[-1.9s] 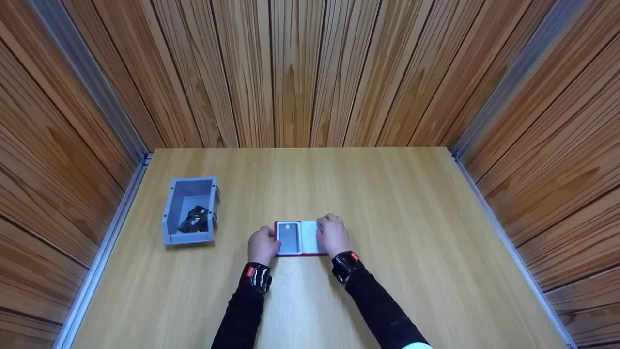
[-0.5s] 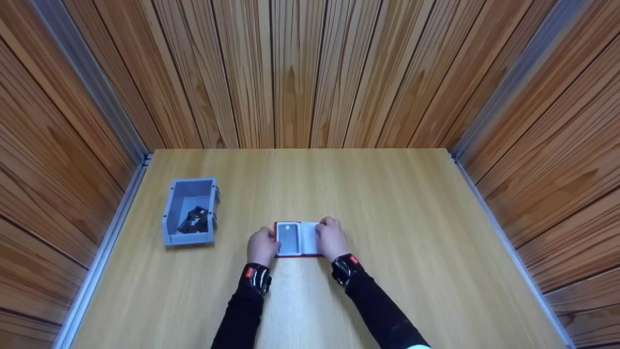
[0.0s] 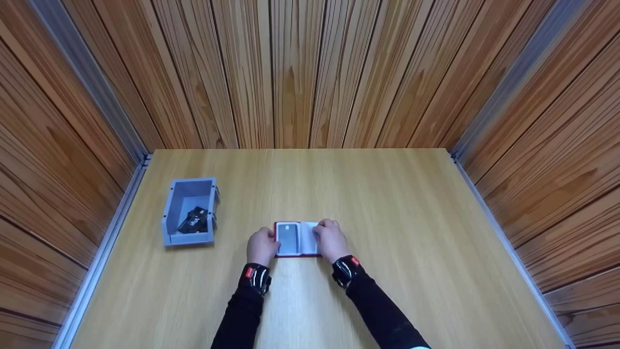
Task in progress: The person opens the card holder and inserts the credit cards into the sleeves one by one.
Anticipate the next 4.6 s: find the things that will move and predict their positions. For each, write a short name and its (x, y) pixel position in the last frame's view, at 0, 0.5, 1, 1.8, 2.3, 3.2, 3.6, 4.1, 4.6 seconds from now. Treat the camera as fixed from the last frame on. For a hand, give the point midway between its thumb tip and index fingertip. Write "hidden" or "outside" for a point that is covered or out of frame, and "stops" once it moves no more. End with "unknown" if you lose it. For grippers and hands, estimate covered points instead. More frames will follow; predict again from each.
left hand: (281, 241) (280, 241) (281, 241) (281, 242) (280, 241) (279, 238) (280, 240) (280, 240) (263, 228)
right hand: (320, 234) (319, 235) (322, 227) (309, 232) (305, 234) stops

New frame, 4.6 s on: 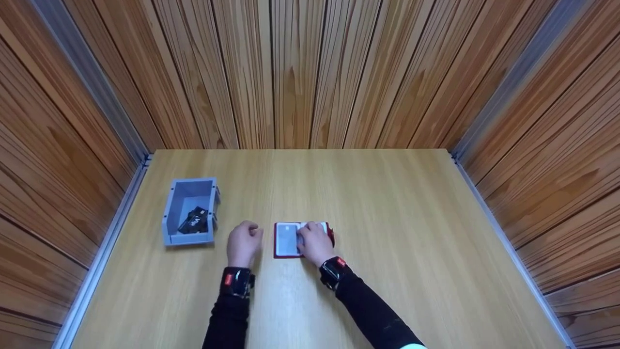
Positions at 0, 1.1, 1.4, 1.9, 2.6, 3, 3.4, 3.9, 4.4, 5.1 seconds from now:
black VIP card: (193, 220) (193, 220) (193, 220) (199, 214) (200, 214) (200, 214) (200, 213) (197, 207) (187, 198) (219, 199)
left hand: (263, 229) (198, 218) (199, 219) (205, 227) (201, 224) (199, 223) (197, 220) (195, 211) (187, 199) (215, 198)

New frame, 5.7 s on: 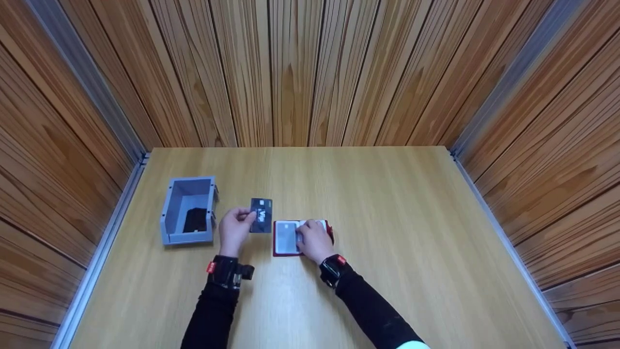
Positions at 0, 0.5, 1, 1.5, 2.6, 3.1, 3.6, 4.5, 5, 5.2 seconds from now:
black VIP card: (261, 215) (275, 223) (278, 223) (285, 225) (303, 228) (306, 231) (309, 235) stops
left hand: (257, 213) (271, 220) (276, 221) (283, 223) (279, 235) (278, 240) stops
right hand: (303, 238) (303, 237) (309, 216) (299, 218) (315, 221) (318, 225) (320, 227) stops

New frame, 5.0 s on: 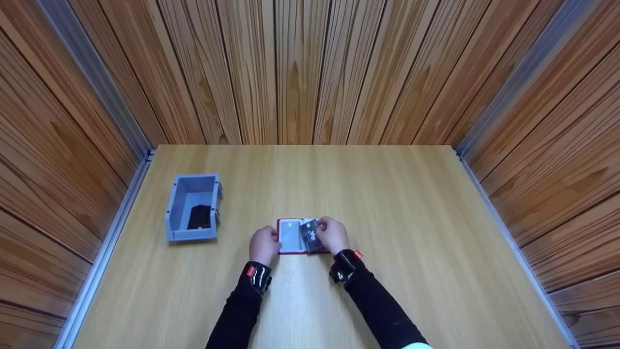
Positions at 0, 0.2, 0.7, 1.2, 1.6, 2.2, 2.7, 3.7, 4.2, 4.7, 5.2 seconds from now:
black VIP card: (312, 236) (312, 236) (311, 236) (307, 234) (303, 234) (296, 235) (292, 235) stops
right hand: (323, 228) (322, 229) (321, 229) (318, 226) (315, 226) (312, 228) (308, 228) (310, 228) (319, 224) stops

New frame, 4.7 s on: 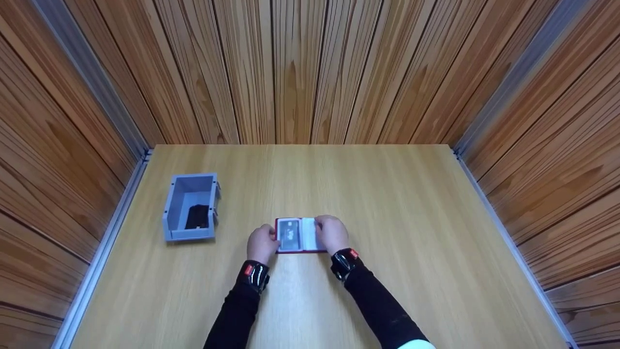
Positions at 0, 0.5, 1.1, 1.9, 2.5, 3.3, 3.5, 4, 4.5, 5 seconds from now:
right hand: (320, 224) (320, 226) (322, 228) (318, 232) (313, 222) (305, 227) (305, 229) (302, 233) stops

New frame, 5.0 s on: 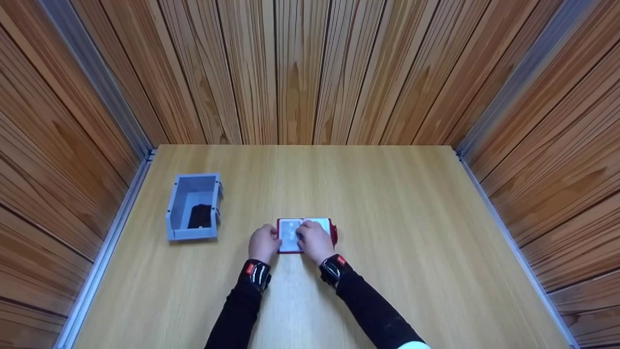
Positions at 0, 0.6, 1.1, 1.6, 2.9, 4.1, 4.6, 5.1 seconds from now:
plain black card: (200, 216) (200, 216) (200, 216) (200, 216) (203, 211) (202, 209) (202, 208) (198, 203)
left hand: (282, 238) (276, 229) (241, 214) (207, 210) (206, 219) (201, 217) (201, 211) (195, 202)

